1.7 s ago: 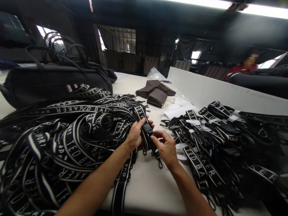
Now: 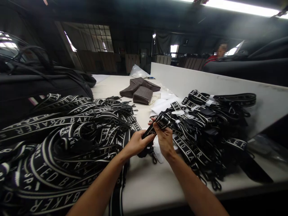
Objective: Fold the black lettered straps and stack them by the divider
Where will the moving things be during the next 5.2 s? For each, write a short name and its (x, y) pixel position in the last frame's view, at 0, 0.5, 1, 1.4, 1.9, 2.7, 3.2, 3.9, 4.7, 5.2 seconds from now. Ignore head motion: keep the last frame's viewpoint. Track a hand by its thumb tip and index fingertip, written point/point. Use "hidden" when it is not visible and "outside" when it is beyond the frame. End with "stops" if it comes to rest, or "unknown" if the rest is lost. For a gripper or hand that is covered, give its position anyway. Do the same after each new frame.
black lettered strap: (152, 132) (155, 138) (126, 124) (131, 122) (132, 126) (138, 122) (147, 126) (143, 124) (149, 130) (138, 127)
left hand: (156, 135)/(154, 136) (159, 137)/(159, 135) (130, 118)/(130, 119) (134, 120)/(134, 120) (140, 122)/(136, 121) (143, 128)/(141, 123) (144, 131)/(145, 120) (144, 130)/(144, 129) (144, 133)/(148, 125) (147, 130)/(144, 128)
right hand: (154, 124)/(152, 121) (161, 119)/(162, 119) (153, 130)/(150, 129) (150, 130)/(150, 131) (146, 126)/(147, 127) (145, 127)/(144, 127) (146, 131)/(151, 131) (145, 129)/(145, 130) (149, 130)/(151, 127) (145, 130)/(145, 131)

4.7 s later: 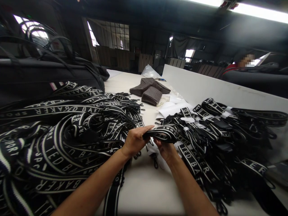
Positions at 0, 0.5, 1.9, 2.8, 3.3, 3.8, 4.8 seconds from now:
black lettered strap: (155, 133) (144, 127) (135, 123) (154, 133) (153, 133) (150, 126) (161, 139)
white paper band: hidden hidden (157, 126) (178, 119) (172, 118) (163, 120) (184, 125)
left hand: (150, 135)/(155, 126) (153, 132)/(150, 129) (144, 123)/(141, 120) (158, 139)/(156, 140) (154, 129)/(153, 139) (143, 120)/(146, 127) (163, 136)/(168, 133)
right hand: (155, 132)/(158, 130) (151, 131)/(151, 133) (159, 127)/(157, 131) (165, 124)/(165, 124) (162, 124)/(164, 128) (157, 127)/(156, 131) (166, 124)/(166, 126)

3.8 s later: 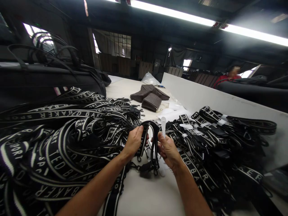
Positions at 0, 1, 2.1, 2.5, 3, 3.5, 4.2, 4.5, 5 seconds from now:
black lettered strap: (151, 132) (162, 145) (156, 144) (142, 130) (151, 146) (147, 137) (146, 145) (144, 152) (145, 153)
white paper band: (163, 127) (183, 132) (175, 131) (159, 143) (156, 144) (153, 145) (151, 140) (150, 138) (152, 136)
left hand: (144, 125)/(147, 133) (164, 142)/(168, 139) (161, 142)/(161, 138) (145, 125)/(142, 130) (155, 138)/(154, 147) (152, 132)/(151, 142) (154, 138)/(152, 143) (155, 142)/(152, 148) (150, 137)/(152, 138)
right hand: (158, 133)/(156, 137) (166, 130)/(166, 132) (164, 129)/(161, 133) (158, 132)/(155, 138) (157, 140)/(160, 144) (153, 139)/(152, 142) (152, 139)/(151, 140) (151, 140)/(149, 141) (153, 136)/(153, 138)

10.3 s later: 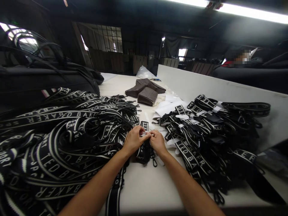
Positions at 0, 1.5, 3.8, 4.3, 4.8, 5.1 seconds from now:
black lettered strap: (144, 145) (216, 99) hidden hidden hidden hidden
white paper band: (148, 135) (201, 97) hidden hidden hidden hidden
left hand: (149, 134)/(145, 133) (141, 124)/(141, 127) unknown
right hand: (148, 132)/(147, 137) (215, 90)/(206, 92) unknown

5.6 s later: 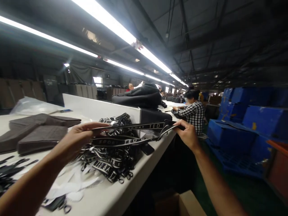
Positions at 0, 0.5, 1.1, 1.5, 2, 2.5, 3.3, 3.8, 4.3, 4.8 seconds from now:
black lettered strap: (135, 134) (126, 138) (140, 164) (136, 169) (130, 133) (122, 133) (108, 150) (103, 143) (138, 155) (138, 162)
left hand: (106, 131)/(109, 126) (103, 120)/(107, 113) (142, 163)/(141, 154) (137, 176)/(130, 182) (121, 122)/(128, 113) (126, 104)/(127, 104) (109, 112)/(111, 105) unknown
right hand: (173, 126)/(174, 127) (158, 149)/(160, 143) (142, 172)/(133, 161) (146, 180)/(140, 168) (144, 147)/(149, 152) (129, 158)/(124, 145) (135, 164)/(104, 189) (119, 184)/(119, 170) (143, 133)/(145, 128) (139, 137)/(139, 128)

